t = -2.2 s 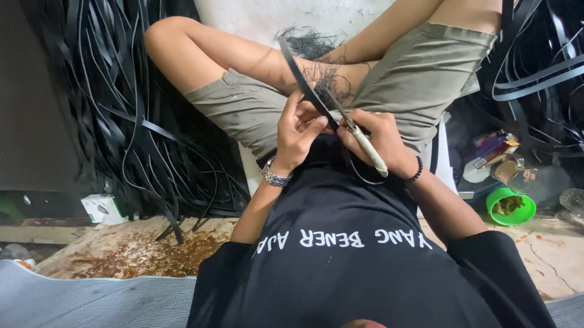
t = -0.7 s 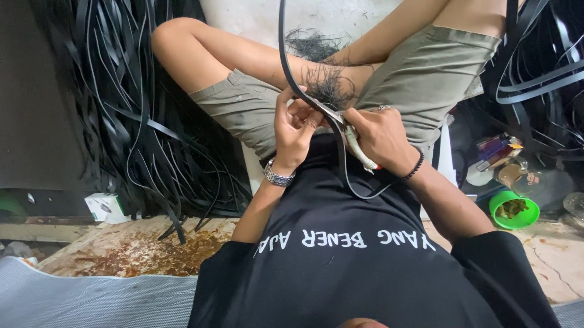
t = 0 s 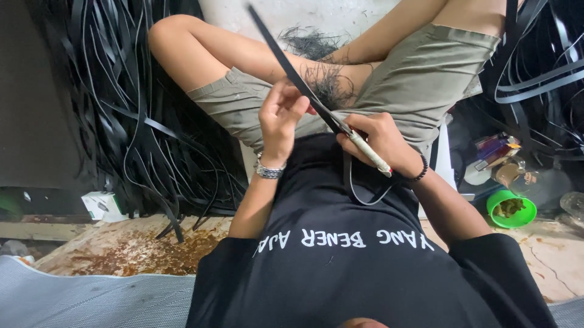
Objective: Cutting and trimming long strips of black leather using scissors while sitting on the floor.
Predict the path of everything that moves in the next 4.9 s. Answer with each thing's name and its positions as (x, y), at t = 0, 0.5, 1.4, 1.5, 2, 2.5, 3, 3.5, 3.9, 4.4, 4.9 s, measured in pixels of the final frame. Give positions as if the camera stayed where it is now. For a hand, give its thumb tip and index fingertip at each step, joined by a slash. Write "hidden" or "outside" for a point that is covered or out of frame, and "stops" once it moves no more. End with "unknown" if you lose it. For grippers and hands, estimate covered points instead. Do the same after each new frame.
long black leather strip: (334, 126) (336, 128) (343, 141) (343, 141) (345, 146) (341, 147) (340, 155) (341, 160) (341, 163) (343, 165) (342, 171)
left hand: (305, 98)/(295, 76) (306, 103)/(286, 79) (325, 114)/(307, 84) (325, 115)/(307, 84) (332, 122)/(317, 91) (296, 92)/(288, 68) (305, 102)/(294, 83) (321, 110)/(309, 87) (324, 113)/(313, 89) (318, 109)/(309, 86) (290, 91)/(270, 67)
right hand: (340, 136)/(348, 136) (347, 134)/(350, 126) (354, 123)/(355, 125) (356, 123)/(355, 125) (355, 120)/(355, 125) (346, 131)/(353, 127) (346, 127)/(351, 125) (349, 128)/(351, 122) (348, 128)/(352, 123) (337, 127)/(344, 128) (348, 131)/(354, 123)

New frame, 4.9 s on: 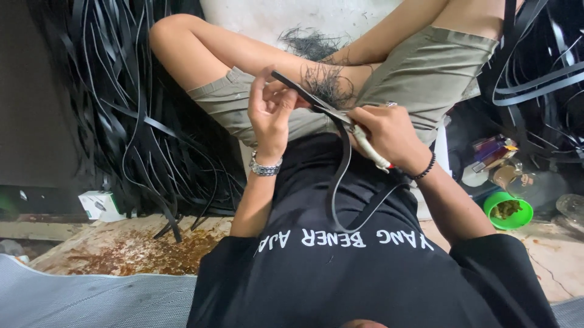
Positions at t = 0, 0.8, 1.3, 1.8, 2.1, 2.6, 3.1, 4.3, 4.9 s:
scissors with red and white handles: (354, 130) (349, 125) (350, 124) (383, 105) (384, 103) (402, 101) stops
long black leather strip: (341, 171) (338, 181) (336, 184) (324, 185) (318, 176) (346, 54) (382, 64) (356, 76) (259, 39)
left hand: (291, 91)/(271, 67) (320, 106)/(305, 77) (327, 112)/(312, 81) (297, 99)/(285, 79) (250, 80)/(228, 61) (267, 120)/(263, 96) (296, 106)/(283, 80) (311, 124)/(312, 89) (283, 95)/(242, 79)
right hand: (348, 131)/(354, 124) (353, 119)/(354, 122) (353, 118)/(355, 121) (392, 112)/(398, 93) (379, 116)/(378, 109) (362, 72)/(363, 58) (314, 73)/(314, 58) (315, 114)/(322, 111) (311, 83)/(306, 50)

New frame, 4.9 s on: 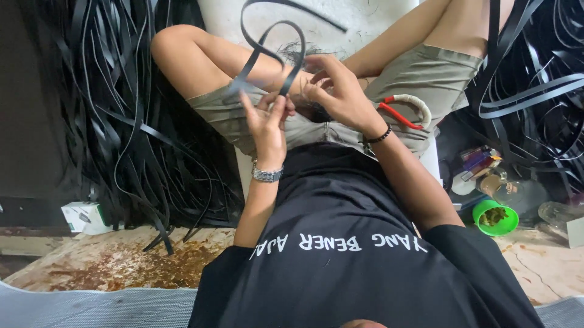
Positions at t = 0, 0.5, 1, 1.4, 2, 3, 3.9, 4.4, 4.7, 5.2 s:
scissors with red and white handles: (396, 108) (396, 108) (368, 118) (347, 135) (347, 136) (363, 128) (350, 138) (361, 129) (349, 137) (350, 146)
long black leather strip: (260, 47) (242, 73) (237, 72) (235, 59) (234, 55) (240, 38) (249, 50) (255, 54) (250, 76) (247, 78)
left hand: (282, 102)/(241, 86) (318, 116)/(314, 106) (306, 106)/(299, 93) (318, 113)/(303, 92) (317, 117)/(305, 92) (320, 111)/(312, 88) (320, 119)/(311, 92) (324, 122)/(317, 99) (303, 106)/(300, 91) (304, 104)/(299, 93)
right hand: (310, 91)/(306, 60) (323, 93)/(317, 70) (373, 142)/(379, 113) (334, 149)/(343, 117) (333, 149)/(342, 124) (346, 127)/(349, 125) (344, 140)/(350, 130) (342, 131)/(345, 130) (335, 142)/(339, 140) (344, 151)/(345, 134)

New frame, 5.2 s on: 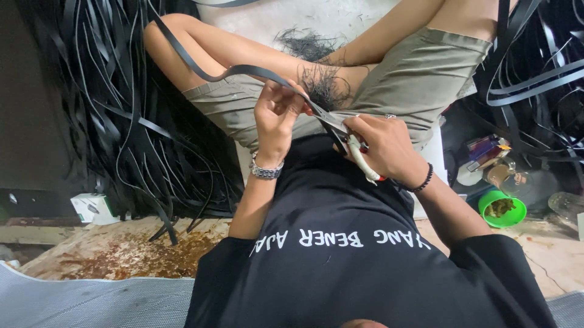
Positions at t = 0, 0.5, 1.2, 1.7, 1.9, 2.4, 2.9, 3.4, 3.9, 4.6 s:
scissors with red and white handles: (350, 139) (352, 137) (355, 127) (360, 124) (371, 125) (351, 134) (353, 132) (352, 127) (355, 114) (354, 134)
long black leather strip: (242, 69) (246, 72) (255, 56) (257, 59) (256, 68) (258, 74) (262, 68) (264, 66) (283, 51) (270, 76)
left hand: (302, 95)/(297, 84) (315, 104)/(310, 92) (327, 114)/(322, 105) (301, 91)/(302, 87) (292, 90)/(292, 87) (307, 98)/(304, 96) (310, 102)/(307, 102) (313, 104)/(311, 104) (325, 102)/(321, 104) (309, 97)/(306, 91)
right hand: (345, 144)/(346, 126) (359, 135)/(354, 130) (341, 130)/(346, 127) (343, 130)/(350, 133) (354, 126)/(365, 116) (348, 135)/(353, 129) (350, 132)/(356, 124) (351, 127)/(355, 121) (340, 118)/(346, 112) (347, 141)/(351, 124)

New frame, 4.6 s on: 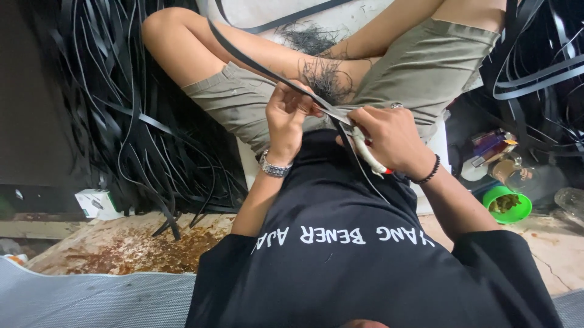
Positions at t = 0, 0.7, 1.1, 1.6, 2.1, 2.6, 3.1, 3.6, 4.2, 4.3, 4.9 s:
scissors with red and white handles: (355, 131) (354, 131) (352, 128) (352, 125) (351, 121) (361, 115) (373, 129) (354, 125) (349, 127) (352, 126) (360, 123)
long black leather strip: (269, 73) (270, 74) (277, 75) (284, 74) (285, 75) (288, 75) (291, 78) (285, 79) stops
left hand: (309, 94)/(306, 88) (309, 99)/(296, 84) (313, 102)/(301, 85) (319, 105)/(310, 89) (328, 108)/(319, 91) (305, 88)/(296, 76) (292, 82)/(281, 64) (294, 84)/(279, 68) (300, 88)/(284, 72) (297, 88)/(281, 71) (291, 86)/(272, 69)
right hand: (347, 139)/(352, 121) (352, 133)/(358, 125) (349, 130)/(357, 120) (350, 125)/(357, 119) (355, 120)/(357, 117) (344, 117)/(351, 104) (355, 131)/(362, 123) (342, 130)/(353, 117) (341, 125)/(349, 120) (341, 127)/(349, 117) (346, 130)/(359, 114)

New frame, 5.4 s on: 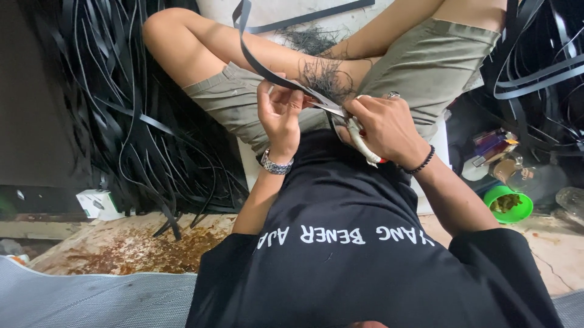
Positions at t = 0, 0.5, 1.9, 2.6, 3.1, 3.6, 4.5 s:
scissors with red and white handles: (350, 123) (350, 122) (353, 119) (344, 124) (345, 125) (345, 123) (369, 116)
long black leather strip: (282, 81) (289, 82) (304, 86) (287, 86) (289, 87) (293, 89) (303, 94)
left hand: (299, 90)/(282, 73) (310, 97)/(291, 74) (313, 98)/(307, 82) (302, 97)/(279, 73) (310, 101)/(291, 76) (316, 105)/(299, 80) (292, 89)/(280, 65)
right hand: (340, 125)/(349, 111) (341, 122)/(351, 113) (338, 121)/(346, 118) (336, 126)/(346, 114) (340, 125)/(350, 118) (339, 125)/(349, 118) (353, 117)/(356, 115)

